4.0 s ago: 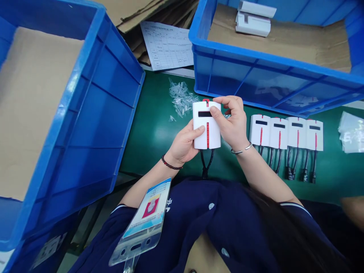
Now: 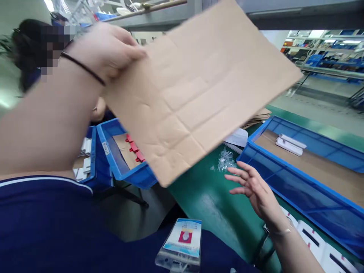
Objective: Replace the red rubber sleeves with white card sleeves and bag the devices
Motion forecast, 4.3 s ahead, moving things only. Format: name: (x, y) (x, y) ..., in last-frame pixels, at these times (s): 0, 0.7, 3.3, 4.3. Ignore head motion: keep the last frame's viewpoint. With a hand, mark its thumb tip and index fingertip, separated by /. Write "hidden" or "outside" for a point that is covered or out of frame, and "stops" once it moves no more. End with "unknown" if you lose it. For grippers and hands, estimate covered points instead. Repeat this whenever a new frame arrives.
brown cardboard sheet: hidden (271, 109) (242, 118) (242, 118)
red device with black cables: hidden hidden (233, 172) (236, 183)
right hand: (248, 179)/(238, 167) (292, 146)/(283, 144) (219, 216)/(212, 180) (248, 185)/(247, 184)

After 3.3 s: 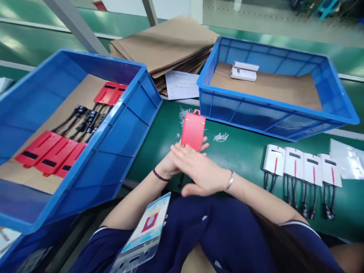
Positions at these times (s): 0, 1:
red device with black cables: (193, 132) (201, 141)
left hand: (197, 152)/(203, 138) (204, 146)/(203, 134)
right hand: (185, 193)/(172, 153) (213, 137)/(211, 136)

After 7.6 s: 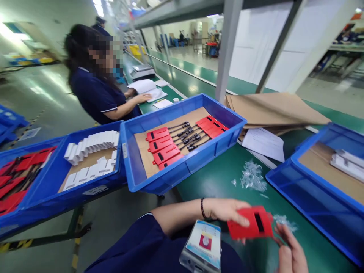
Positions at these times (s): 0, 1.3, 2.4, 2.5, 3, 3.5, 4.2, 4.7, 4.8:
red device with black cables: (251, 223) (255, 234) (255, 221) (248, 210) (252, 191) outside outside outside outside
white plain back sleeve cover: (350, 159) (350, 159) (350, 159) (350, 159) (350, 159) (357, 164) (307, 159) (246, 215) (244, 220)
left hand: (250, 232)/(257, 225) (260, 243)/(259, 229) (257, 226)/(256, 212) (254, 215)/(251, 203) (259, 194)/(255, 185) outside outside/(343, 160) (262, 218)/(262, 209) (256, 225)/(262, 217)

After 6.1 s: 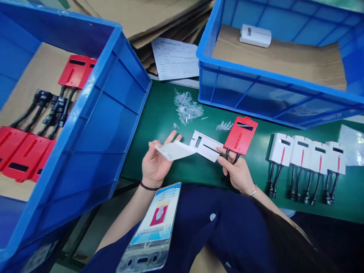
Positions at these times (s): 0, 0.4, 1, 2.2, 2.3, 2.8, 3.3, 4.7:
red device with black cables: (241, 136) (223, 127) (183, 133) (182, 134) (193, 132) (210, 140) (211, 141) (187, 141)
white slotted front sleeve cover: (206, 146) (206, 146) (206, 146) (229, 136) (230, 136) (210, 137) (210, 138) (189, 140)
white plain back sleeve cover: (175, 150) (193, 169) (190, 147) (172, 132) (182, 129) hidden hidden hidden
left hand: (155, 139)/(166, 150) (170, 146)/(199, 152) (167, 135)/(201, 127) (179, 132)/(190, 124) (188, 131)/(200, 126) (197, 127)/(215, 126) (214, 146)/(212, 128) (180, 159)/(188, 144)
right hand: (217, 158)/(216, 149) (220, 158)/(228, 152) (203, 155)/(203, 142) (230, 126)/(237, 114) (235, 118)/(237, 113) (216, 120)/(216, 118) (223, 117)/(217, 121) (203, 129)/(204, 127)

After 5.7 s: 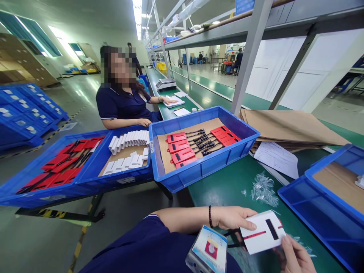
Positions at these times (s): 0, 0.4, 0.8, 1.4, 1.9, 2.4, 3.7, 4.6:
red device with black cables: (262, 232) (266, 236) (269, 241) (270, 262) (277, 241) (274, 220) (298, 242) outside
white slotted front sleeve cover: (262, 232) (266, 236) (269, 241) (270, 262) (277, 241) (275, 218) (298, 242) outside
left hand: (259, 234)/(262, 227) (264, 240)/(269, 229) (267, 245)/(272, 232) (266, 262)/(269, 253) (273, 238)/(271, 235) (273, 222)/(274, 220) (295, 250)/(299, 245) (269, 248)/(282, 244)
right hand: (283, 234)/(282, 236) (289, 240)/(288, 241) (295, 247)/(289, 243) (291, 246)/(284, 242) (301, 241)/(291, 236) (275, 237)/(280, 254) (281, 255)/(287, 239) outside

